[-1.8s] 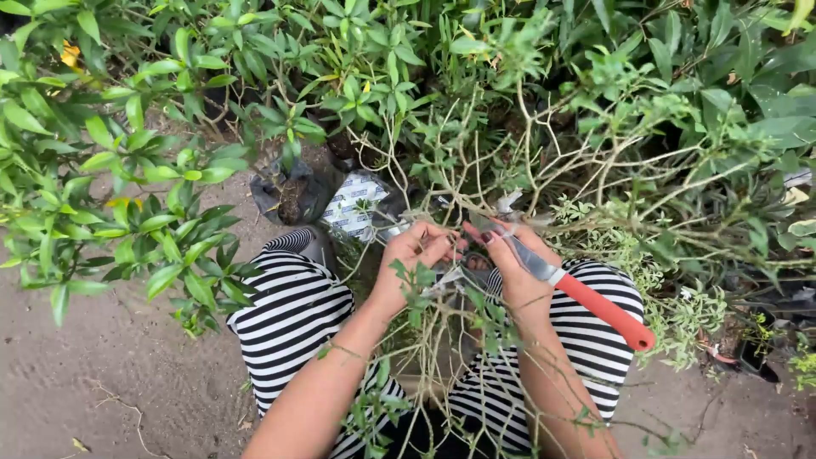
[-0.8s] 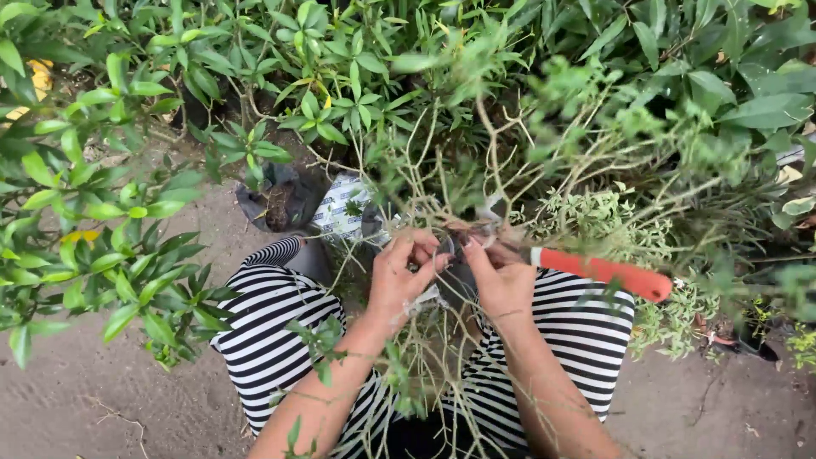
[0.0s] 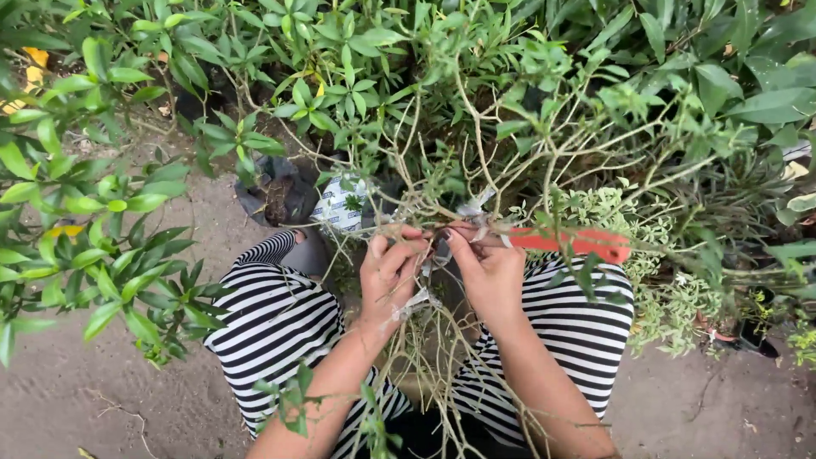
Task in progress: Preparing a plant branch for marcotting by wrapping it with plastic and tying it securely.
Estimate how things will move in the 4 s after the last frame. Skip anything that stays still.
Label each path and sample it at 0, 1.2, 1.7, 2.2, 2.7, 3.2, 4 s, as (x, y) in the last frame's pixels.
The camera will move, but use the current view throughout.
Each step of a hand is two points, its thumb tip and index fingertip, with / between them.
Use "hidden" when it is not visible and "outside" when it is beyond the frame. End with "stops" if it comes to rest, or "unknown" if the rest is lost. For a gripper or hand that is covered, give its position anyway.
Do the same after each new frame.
knife with red-orange handle: (535, 240) (536, 205) (548, 197) (543, 202) (543, 201) (523, 191) (514, 205)
left hand: (413, 250)/(426, 249) (423, 251)/(430, 248) (424, 250)/(434, 247) (418, 237)/(415, 258) (423, 237)/(416, 256) (431, 259)/(438, 257) (428, 262)/(437, 259)
right hand: (450, 234)/(452, 231) (460, 229)/(458, 235) (465, 225)/(465, 265) (464, 226)/(458, 259) (466, 227)/(462, 262) (455, 229)/(449, 245) (449, 236)/(447, 233)

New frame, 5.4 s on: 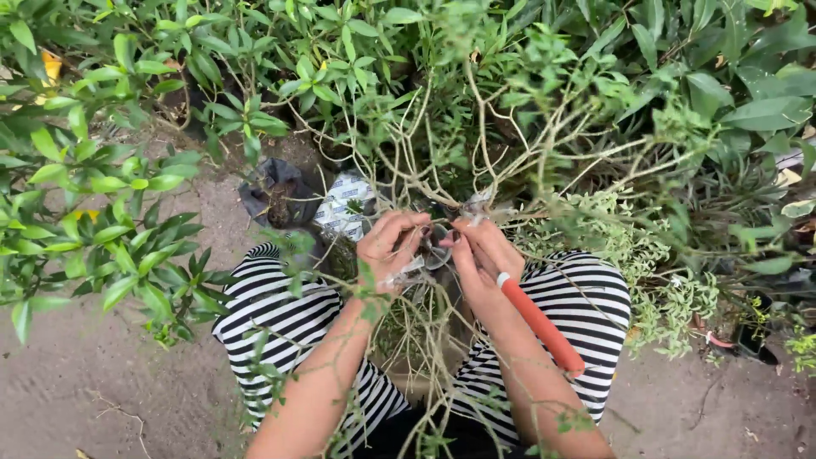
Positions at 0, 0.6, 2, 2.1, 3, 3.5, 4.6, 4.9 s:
knife with red-orange handle: (518, 297) (515, 309) (493, 316) (496, 315) (481, 314) (488, 310) (491, 309) (501, 297)
left hand: (421, 232)/(425, 220) (415, 220)/(420, 215) (421, 223)/(415, 226) (420, 220)/(417, 226) (408, 212)/(412, 228) (414, 216)/(420, 224) stops
right hand: (459, 235)/(454, 225) (450, 243)/(443, 248) (443, 237)/(440, 243) (447, 237)/(443, 240) (443, 252)/(447, 218) (437, 253)/(438, 224) (439, 253)/(433, 236) (443, 249)/(458, 226)

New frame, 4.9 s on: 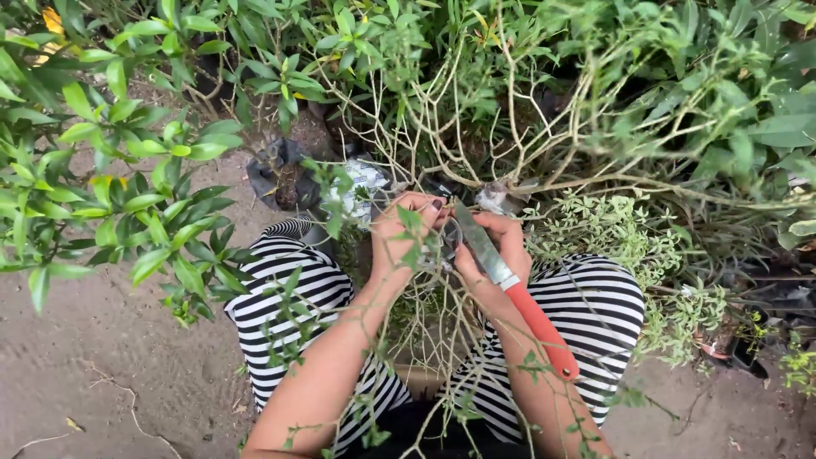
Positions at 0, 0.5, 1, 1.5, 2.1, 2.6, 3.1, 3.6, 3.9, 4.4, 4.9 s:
knife with red-orange handle: (518, 293) (525, 295) (514, 300) (505, 304) (533, 297) (520, 294) (533, 278) (539, 273) (535, 274) (528, 286) (663, 314)
left hand: (436, 207)/(443, 214) (438, 207)/(446, 213) (440, 209)/(444, 223) (436, 209)/(437, 225) (437, 221)/(437, 221) (443, 219)/(440, 218) (447, 227)/(445, 226) (451, 234)/(452, 230) (451, 234)/(453, 231) (436, 224)/(440, 218) (424, 212)/(421, 209)
right hand: (462, 242)/(479, 219) (468, 231)/(469, 235) (466, 228)/(463, 237) (459, 232)/(458, 245) (481, 228)/(477, 221) (469, 242)/(478, 220) (483, 237)/(485, 223) (476, 232)/(475, 218) (471, 234)/(470, 221) (476, 245)/(465, 231) (581, 271)/(570, 260)

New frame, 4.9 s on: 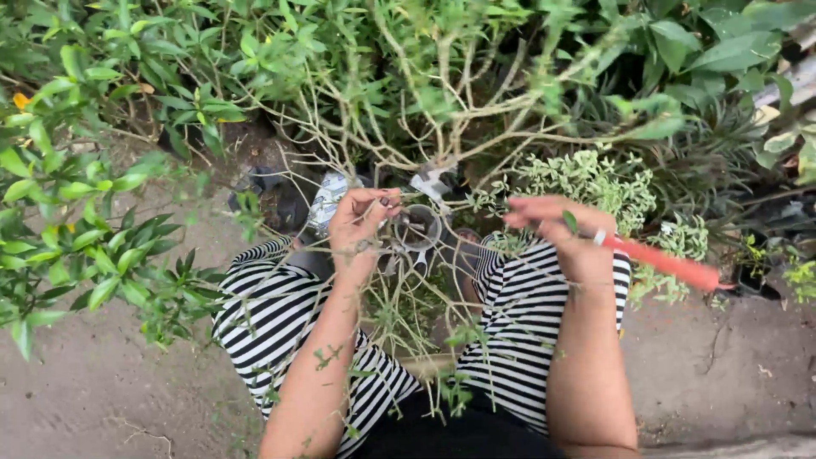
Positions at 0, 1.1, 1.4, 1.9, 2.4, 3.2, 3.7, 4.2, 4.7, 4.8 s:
knife with red-orange handle: (625, 247) (402, 187) hidden hidden hidden (391, 209) stops
clear plastic strip: hidden hidden hidden hidden hidden (429, 200) (450, 264) (459, 250) (521, 205) (523, 204)
left hand: (384, 199)/(383, 197) (373, 198)/(374, 196) (373, 197)/(373, 196) (373, 197)/(374, 198) (373, 196)/(372, 197) (342, 226)/(348, 232) (448, 267)/(443, 249) (434, 278)/(428, 278) (388, 267)/(382, 266) (385, 254)/(377, 260)
right hand: (538, 222)/(527, 215) (431, 192)/(429, 196) (434, 202)/(426, 205) (429, 196)/(424, 187) (433, 178)/(440, 179) (481, 197)/(470, 187) (499, 222)/(483, 217) (504, 207)/(507, 198) (554, 192)/(561, 179) (549, 195)/(558, 179)

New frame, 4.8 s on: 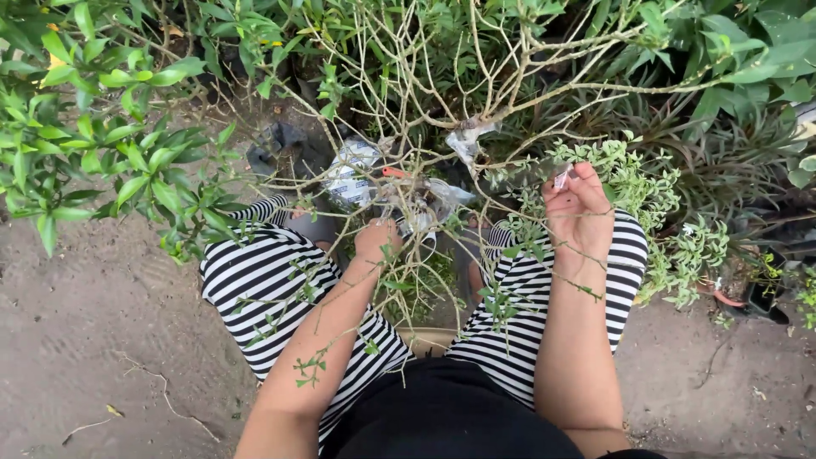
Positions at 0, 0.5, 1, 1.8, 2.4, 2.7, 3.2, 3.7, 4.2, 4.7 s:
clear plastic strip: (542, 186) (581, 182) (571, 178) (509, 205) (440, 246) (419, 222) (415, 221) (412, 215) stops
left hand: (393, 231)/(385, 236) (350, 205)/(347, 208) (416, 161)/(414, 172) (412, 176)/(406, 186) (430, 256)/(442, 238) (374, 216)/(372, 217) (408, 220)/(401, 225) (407, 221)/(405, 221) (399, 217)/(394, 211) (405, 216)/(404, 216)
right hand: (569, 179)/(580, 164) (628, 190)/(646, 168) (610, 186)/(624, 170) (519, 195)/(520, 184) (444, 244)/(443, 237) (446, 212)/(441, 207) (421, 200)/(432, 195) (405, 203)/(420, 207) (405, 207)/(417, 221) (414, 207)/(422, 209)

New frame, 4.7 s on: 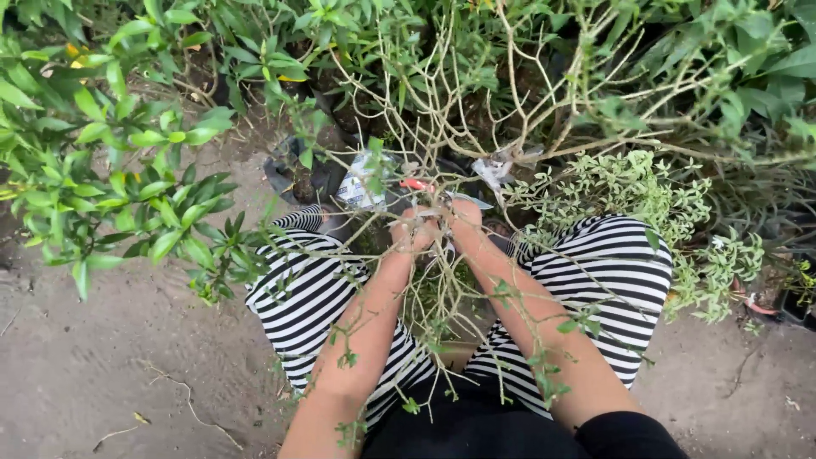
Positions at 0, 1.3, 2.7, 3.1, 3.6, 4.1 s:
clear plastic strip: (436, 221) (444, 209) (445, 216) (447, 202) stops
left hand: (436, 221)/(434, 220) (426, 209)/(424, 195) (442, 211)/(436, 215) (437, 210)/(428, 202) (446, 220)/(439, 204) (440, 209)/(429, 210)
right hand: (442, 210)/(450, 211) (455, 206)/(457, 203) (450, 207)/(453, 206) (460, 202)/(462, 202) (473, 199)/(474, 199) (471, 202)/(470, 197)

